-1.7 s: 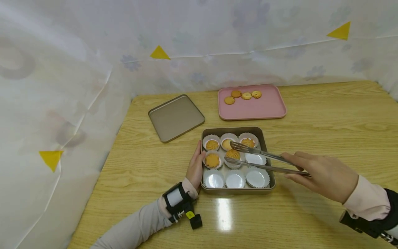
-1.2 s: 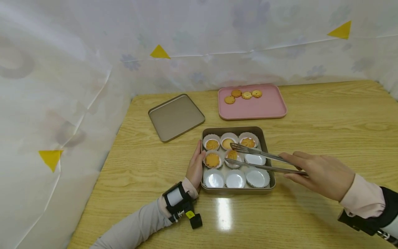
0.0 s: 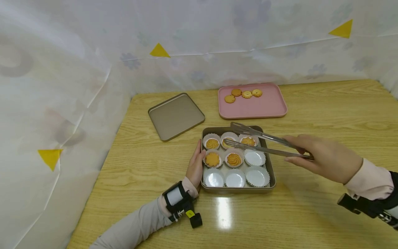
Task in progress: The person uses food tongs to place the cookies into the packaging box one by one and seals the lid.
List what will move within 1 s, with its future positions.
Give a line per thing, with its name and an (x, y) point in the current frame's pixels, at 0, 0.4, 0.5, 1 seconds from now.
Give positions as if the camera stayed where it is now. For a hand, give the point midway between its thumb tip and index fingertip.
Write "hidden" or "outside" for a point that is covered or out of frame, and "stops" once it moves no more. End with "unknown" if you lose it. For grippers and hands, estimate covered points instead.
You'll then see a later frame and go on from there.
metal food tongs: (269, 144) (266, 124) (265, 120) hidden
right hand: (286, 150) (281, 132) (280, 127) unknown

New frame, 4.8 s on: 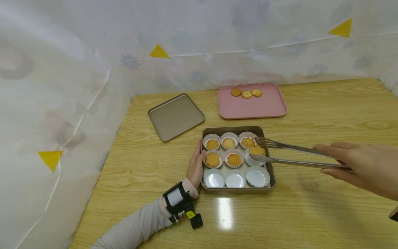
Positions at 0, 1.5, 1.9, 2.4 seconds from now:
metal food tongs: (300, 156) (288, 151) (284, 145) hidden
golden chocolate chip cookie: (257, 151) (253, 158) stops
right hand: (320, 159) (303, 154) (302, 146) unknown

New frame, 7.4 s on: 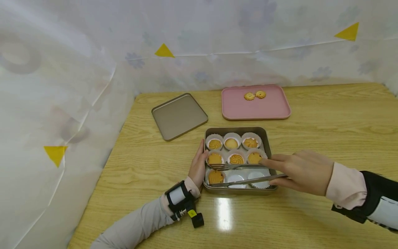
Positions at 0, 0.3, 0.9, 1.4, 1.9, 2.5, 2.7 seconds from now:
metal food tongs: (249, 174) (248, 173) (247, 173) (247, 173) (258, 157) (273, 119) hidden
right hand: (265, 174) (264, 173) (264, 174) (263, 173) (274, 158) (288, 124) unknown

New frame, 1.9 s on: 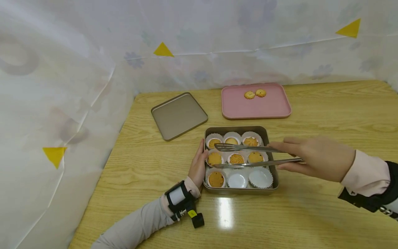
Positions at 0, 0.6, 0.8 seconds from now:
metal food tongs: (258, 156) (273, 118) hidden
right hand: (275, 158) (289, 123) unknown

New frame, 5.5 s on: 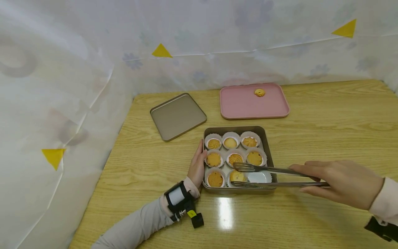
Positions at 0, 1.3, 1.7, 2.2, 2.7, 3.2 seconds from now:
metal food tongs: (281, 177) (276, 176) (278, 175) (282, 160) (289, 127) hidden
right hand: (297, 180) (291, 178) (294, 175) (300, 162) (304, 132) unknown

